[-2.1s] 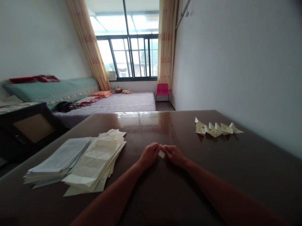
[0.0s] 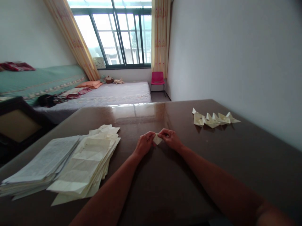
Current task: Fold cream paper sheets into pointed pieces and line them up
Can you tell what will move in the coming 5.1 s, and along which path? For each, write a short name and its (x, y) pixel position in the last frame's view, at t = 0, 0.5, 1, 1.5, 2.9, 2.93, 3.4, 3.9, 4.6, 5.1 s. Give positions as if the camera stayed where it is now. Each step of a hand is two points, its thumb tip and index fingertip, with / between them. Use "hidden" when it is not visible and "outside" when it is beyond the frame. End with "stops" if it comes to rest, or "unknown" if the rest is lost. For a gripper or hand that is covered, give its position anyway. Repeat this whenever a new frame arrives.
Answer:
small folded cream paper boat: (157, 139) (158, 139) (157, 137) (157, 134) (159, 132) (159, 132) (155, 133) (156, 135) (229, 129) (228, 130)
left hand: (155, 135)/(157, 138) (155, 137)/(155, 139) (152, 134)/(154, 136) (155, 135)/(154, 130) stops
right hand: (158, 135)/(160, 138) (159, 135)/(158, 137) (161, 132)/(160, 134) (162, 131)/(161, 132) (160, 134)/(161, 133) (160, 134)/(161, 134) (162, 131)/(161, 132) (162, 133)/(158, 131) (242, 129)/(240, 130) unknown

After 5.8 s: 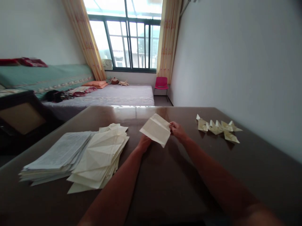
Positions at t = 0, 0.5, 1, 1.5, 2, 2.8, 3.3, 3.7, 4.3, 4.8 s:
creased cream paper sheet: (156, 130) (165, 138) (162, 133) (163, 131) (162, 132) (162, 131) (162, 131) (163, 130) (167, 137) (164, 134)
left hand: (156, 131)/(156, 130) (160, 137)/(159, 134) (150, 139)/(156, 136) (155, 136)/(154, 138) (154, 136)/(155, 135) (160, 145)/(164, 138) (157, 140)/(159, 139) (157, 137)/(160, 137) (159, 143)/(163, 142) (158, 137)/(157, 131)
right hand: (168, 125)/(167, 127) (176, 129)/(173, 124) (170, 139)/(167, 139) (171, 134)/(173, 140) (170, 134)/(168, 134) (162, 154)/(162, 138) (167, 141)/(166, 133) (169, 137)/(167, 136) (172, 141)/(168, 142) (168, 134)/(169, 133)

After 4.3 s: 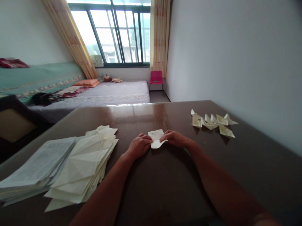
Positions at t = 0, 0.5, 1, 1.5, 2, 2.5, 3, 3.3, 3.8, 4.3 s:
creased cream paper sheet: (157, 139) (156, 134) (155, 135) (155, 135) (156, 135) (156, 134) (156, 130) (160, 134) (158, 138) (157, 139)
left hand: (151, 144)/(155, 143) (149, 138)/(149, 131) (152, 138)/(152, 140) (154, 145)/(158, 140) (154, 145)/(158, 141) (149, 141)/(150, 136) (151, 136)/(149, 125) (148, 134)/(148, 126) (155, 144)/(157, 144) (146, 145)/(154, 144)
right hand: (165, 141)/(161, 142) (161, 133)/(163, 132) (160, 134)/(161, 131) (161, 133)/(162, 128) (162, 143)/(158, 141) (166, 136)/(165, 135) (161, 133)/(164, 121) (163, 128)/(163, 122) (160, 140)/(160, 133) (163, 150)/(159, 148)

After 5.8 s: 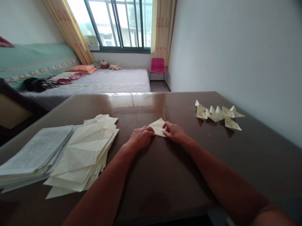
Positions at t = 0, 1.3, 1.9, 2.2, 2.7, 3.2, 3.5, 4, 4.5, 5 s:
left hand: (152, 136)/(156, 136) (155, 139)/(162, 135) (156, 138)/(162, 135) (151, 132)/(155, 125) (156, 140)/(159, 131) (158, 138)/(159, 139) (156, 132)/(154, 136) (156, 133)/(154, 131) (156, 132)/(156, 129) (161, 137)/(163, 135)
right hand: (164, 132)/(164, 129) (163, 132)/(162, 133) (171, 136)/(171, 136) (167, 132)/(166, 133) (167, 127)/(162, 127) (166, 138)/(163, 136) (164, 136)/(163, 136) (161, 134)/(163, 135) (160, 134)/(163, 135) (162, 131)/(164, 134)

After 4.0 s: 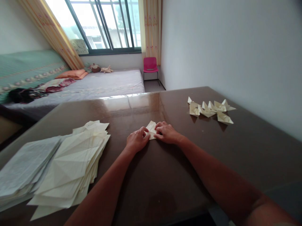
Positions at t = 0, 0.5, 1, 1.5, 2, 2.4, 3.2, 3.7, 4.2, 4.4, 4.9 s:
creased cream paper sheet: (151, 131) (152, 131) (151, 129) (152, 129) (153, 130) (150, 127) (153, 135) (154, 142) (154, 143) (155, 144) (156, 146)
left hand: (149, 135)/(148, 133) (149, 135)/(149, 131) (154, 139)/(156, 136) (154, 139)/(156, 136) (154, 139)/(155, 136) (151, 137)/(153, 130) (148, 130)/(147, 131) (151, 132)/(152, 133) stops
right hand: (154, 136)/(157, 136) (154, 135)/(157, 136) (155, 133)/(157, 135) (157, 138)/(157, 137) (155, 129)/(157, 127) (153, 129)/(153, 129) (154, 127)/(153, 132) (154, 129)/(158, 138) (153, 132)/(154, 136) stops

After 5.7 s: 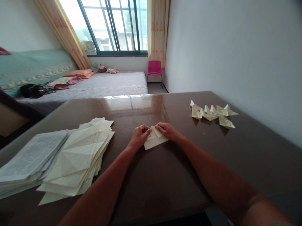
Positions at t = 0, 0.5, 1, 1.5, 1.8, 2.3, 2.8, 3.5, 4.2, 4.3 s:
creased cream paper sheet: (155, 138) (156, 132) stops
left hand: (152, 129)/(150, 132) (152, 133)/(153, 131) (154, 138)/(154, 138) (153, 135)/(153, 136) (149, 131)/(150, 130) (148, 130)/(150, 129) (153, 138)/(158, 133) (153, 139)/(158, 134) (149, 137)/(150, 138) (149, 137)/(149, 138)
right hand: (155, 127)/(157, 132) (158, 127)/(160, 129) (158, 140)/(157, 131) (159, 135)/(158, 133) (162, 131)/(161, 131) (164, 130)/(163, 129) (164, 130)/(165, 129) (165, 136)/(162, 136) (162, 133)/(164, 130) (162, 133)/(164, 130)

